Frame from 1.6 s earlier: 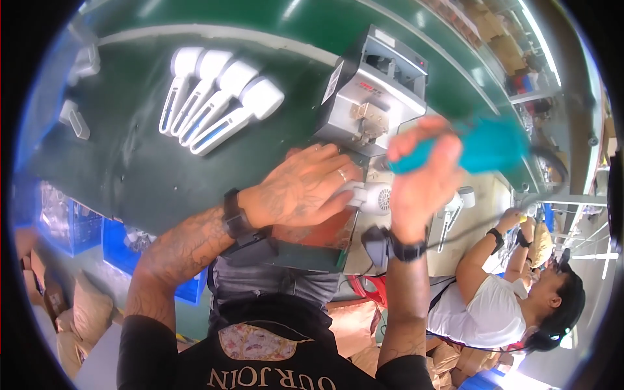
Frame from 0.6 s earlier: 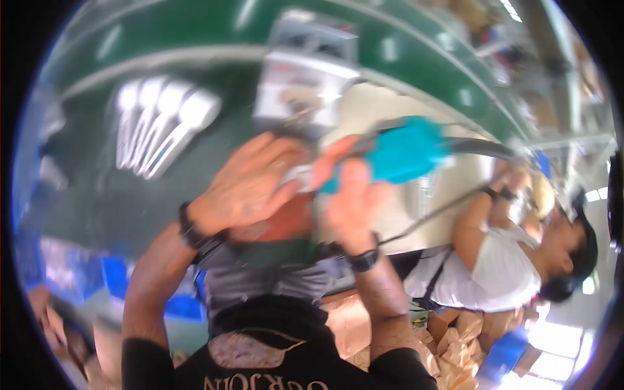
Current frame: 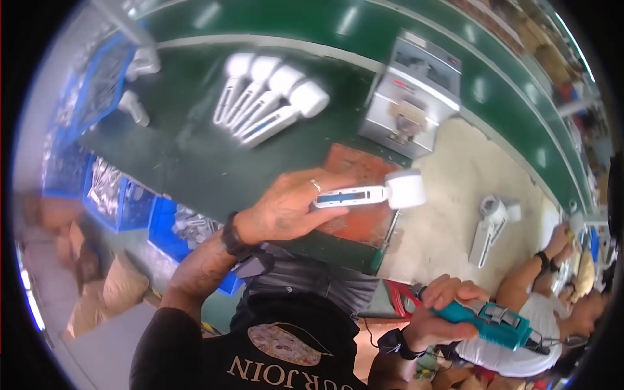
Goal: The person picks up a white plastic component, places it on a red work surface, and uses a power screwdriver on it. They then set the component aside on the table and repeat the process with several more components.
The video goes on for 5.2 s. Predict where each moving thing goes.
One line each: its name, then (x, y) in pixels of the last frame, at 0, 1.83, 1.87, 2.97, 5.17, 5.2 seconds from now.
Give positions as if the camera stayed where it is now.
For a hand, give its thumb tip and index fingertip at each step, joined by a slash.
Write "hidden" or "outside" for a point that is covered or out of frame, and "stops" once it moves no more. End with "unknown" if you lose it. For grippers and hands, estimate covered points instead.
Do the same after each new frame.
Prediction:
teal power screwdriver: (478, 319) (478, 321) (478, 320) (491, 275) (472, 156) (472, 154)
white plastic handled component: (375, 193) (305, 90) (302, 89) (286, 100) stops
white plastic handled component: (487, 231) (487, 231) (487, 231) (458, 213) (392, 191) (392, 190)
left hand: (337, 210)/(349, 182) (306, 116)/(316, 82) (300, 113)/(308, 80) (447, 221)/(450, 205) (383, 200)/(387, 174) (383, 200)/(387, 174)
right hand: (472, 342)/(461, 291) (463, 343)/(453, 290) (462, 339)/(451, 288) (474, 276)/(470, 238) (452, 144)/(433, 147) (451, 141)/(432, 143)

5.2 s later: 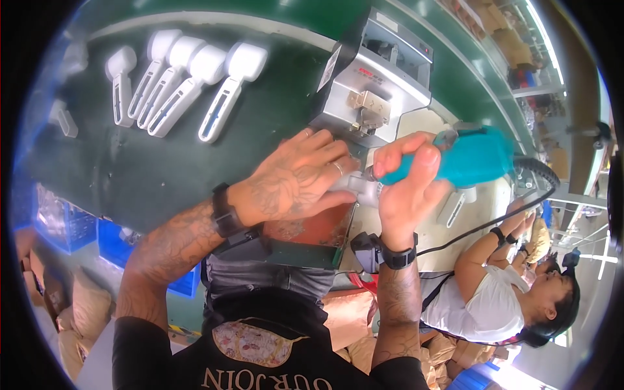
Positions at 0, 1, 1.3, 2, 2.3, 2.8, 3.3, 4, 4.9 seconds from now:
teal power screwdriver: (450, 161) (457, 197) (450, 197) (471, 253) (464, 288) (452, 300) (471, 264) (483, 156) (461, 168)
white plastic handled component: (355, 186) (352, 184) (352, 185) (349, 210) (263, 101) stops
white plastic handled component: (459, 205) (459, 205) (459, 205) (459, 205) (459, 205) (465, 205) (445, 204) (360, 193) (355, 186)
left hand: (345, 196)/(349, 169) (342, 185)/(350, 167) (341, 187)/(350, 168) (325, 214)/(338, 197) (250, 138)/(254, 106) (455, 207)/(451, 186) (430, 206)/(429, 192) (343, 198)/(356, 173) (346, 198)/(355, 169)
right hand: (431, 148)/(404, 142) (456, 196)/(419, 159) (439, 194)/(408, 166) (482, 265)/(444, 221) (462, 306)/(436, 260) (437, 319)/(418, 272) (462, 265)/(450, 235) (484, 145)/(444, 114) (457, 164)/(423, 134)

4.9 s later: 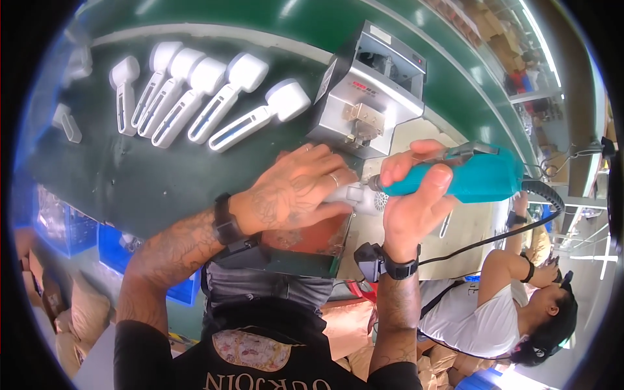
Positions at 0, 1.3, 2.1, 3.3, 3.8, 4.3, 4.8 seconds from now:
teal power screwdriver: (453, 176) (450, 140) (443, 206) (443, 328) (431, 288) (431, 258) (445, 283)
white plastic handled component: (125, 94) (125, 94) (125, 94) (125, 94) (125, 94) (125, 94) (111, 88)
white plastic handled component: (155, 83) (155, 83) (155, 83) (155, 83) (155, 83) (155, 83) (126, 72)
white plastic handled component: (171, 90) (171, 90) (171, 90) (171, 90) (171, 90) (171, 90) (143, 69)
white plastic handled component: (189, 100) (189, 100) (189, 100) (189, 100) (189, 100) (189, 100) (167, 75)
white plastic handled component: (351, 196) (345, 197) (344, 196) (280, 125) (235, 109) (210, 115) (210, 115)
left hand: (343, 207)/(351, 179) (335, 201)/(351, 178) (341, 200)/(349, 179) (269, 142)/(275, 123) (239, 123)/(229, 103) (130, 111)/(103, 97) (160, 101)/(131, 77)
right hand: (449, 173)/(416, 145) (440, 127)/(410, 118) (429, 205)/(403, 187) (436, 342)/(420, 300) (435, 301)/(411, 258) (450, 264)/(421, 230) (451, 295)/(429, 256)

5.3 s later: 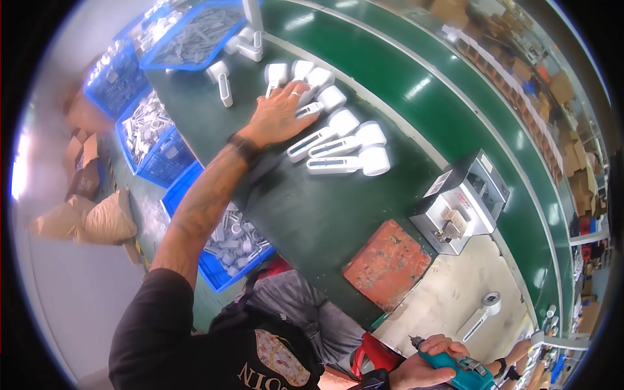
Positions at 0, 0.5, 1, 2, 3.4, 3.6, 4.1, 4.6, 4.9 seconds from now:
teal power screwdriver: (456, 369) (446, 361) (447, 356) (452, 369) (472, 348) (480, 340) (480, 312) stops
white plastic handled component: (275, 82) (210, 121) hidden hidden hidden hidden hidden hidden hidden
white plastic handled component: (298, 76) (231, 114) hidden hidden hidden hidden hidden hidden hidden
white plastic handled component: (314, 85) (252, 116) hidden hidden hidden hidden hidden hidden hidden
white plastic handled component: (321, 104) (254, 140) hidden hidden hidden hidden hidden hidden hidden
white plastic handled component: (481, 315) (481, 315) (481, 315) (481, 315) (419, 293) (415, 292) (410, 292) (408, 294) (410, 290)
left hand: (312, 116)/(307, 91) (243, 153)/(236, 129) (214, 186)/(198, 161) (197, 210)/(182, 197) (411, 292)/(425, 282) (404, 291)/(419, 281) (403, 296)/(417, 281) (403, 294)/(411, 280) (406, 290)/(420, 275)
right hand: (453, 376)/(452, 343) (453, 370)/(449, 338) (451, 367)/(447, 335) (448, 379)/(447, 340) (467, 357)/(468, 317) (473, 351)/(474, 301) (486, 324)/(474, 280) (485, 326)/(474, 278) (486, 323)/(476, 273)

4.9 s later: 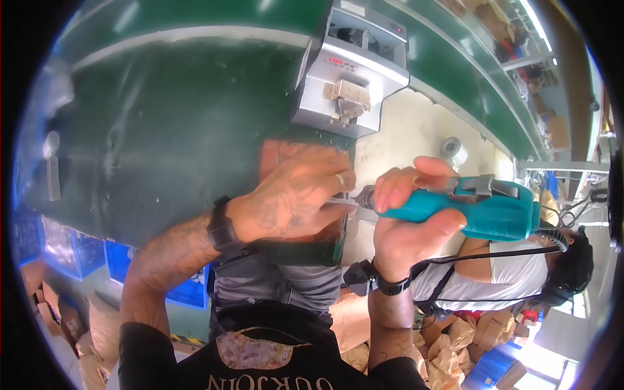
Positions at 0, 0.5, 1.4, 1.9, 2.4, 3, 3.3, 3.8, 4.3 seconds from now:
teal power screwdriver: (456, 208) (443, 78) (447, 160) (435, 154) (442, 84) (453, 177) (446, 187) (441, 187) (462, 303)
white plastic handled component: (349, 205) (333, 182) (341, 183) (338, 182) (338, 180) (338, 182) (337, 180) (338, 180) (308, 197)
left hand: (344, 209)/(349, 184) (328, 196)/(337, 165) (332, 193)/(335, 165) (332, 192)/(336, 163) (326, 189)/(331, 164) (328, 188)/(339, 163) (330, 191)/(337, 164) (329, 188)/(337, 164) (278, 215)/(283, 202)
right hand: (475, 232)/(421, 155) (428, 62)/(394, 57) (447, 164)/(404, 125) (425, 157)/(392, 140) (425, 65)/(397, 61) (457, 180)/(408, 129) (448, 200)/(402, 148) (417, 193)/(390, 168) (472, 327)/(443, 273)

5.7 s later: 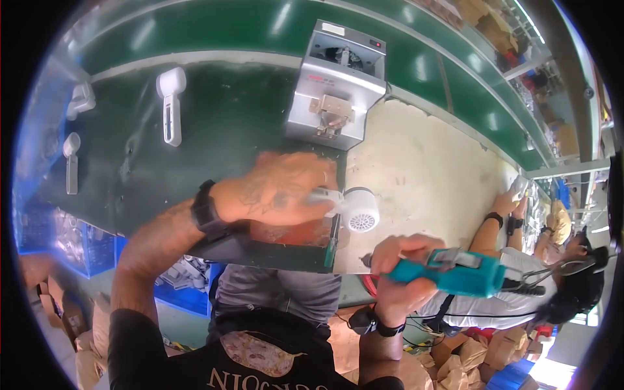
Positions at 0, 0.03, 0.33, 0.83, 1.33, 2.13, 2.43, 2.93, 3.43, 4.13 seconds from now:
teal power screwdriver: (447, 273) (448, 270) (437, 142) (384, 87) (404, 145) (408, 135) (391, 78) (416, 168) (402, 178) (466, 205)
white plastic handled component: (341, 205) (340, 205) (322, 191) (305, 181) (309, 182) (314, 183) (304, 181) (308, 181) (309, 181) (330, 210)
left hand: (329, 205)/(334, 188) (325, 204)/(331, 187) (319, 204)/(330, 176) (319, 201)/(323, 172) (317, 202)/(322, 172) (319, 203)/(325, 175) (315, 200)/(325, 172) (314, 192)/(323, 171) (312, 194)/(320, 175) (298, 220)/(312, 201)
right hand: (428, 292)/(406, 236) (432, 287)/(406, 228) (429, 134)/(388, 103) (361, 76)/(347, 84) (392, 146)/(370, 127) (390, 123)/(367, 120) (368, 67)/(352, 73) (415, 168)/(377, 139) (386, 185)/(367, 165) (454, 193)/(430, 160)

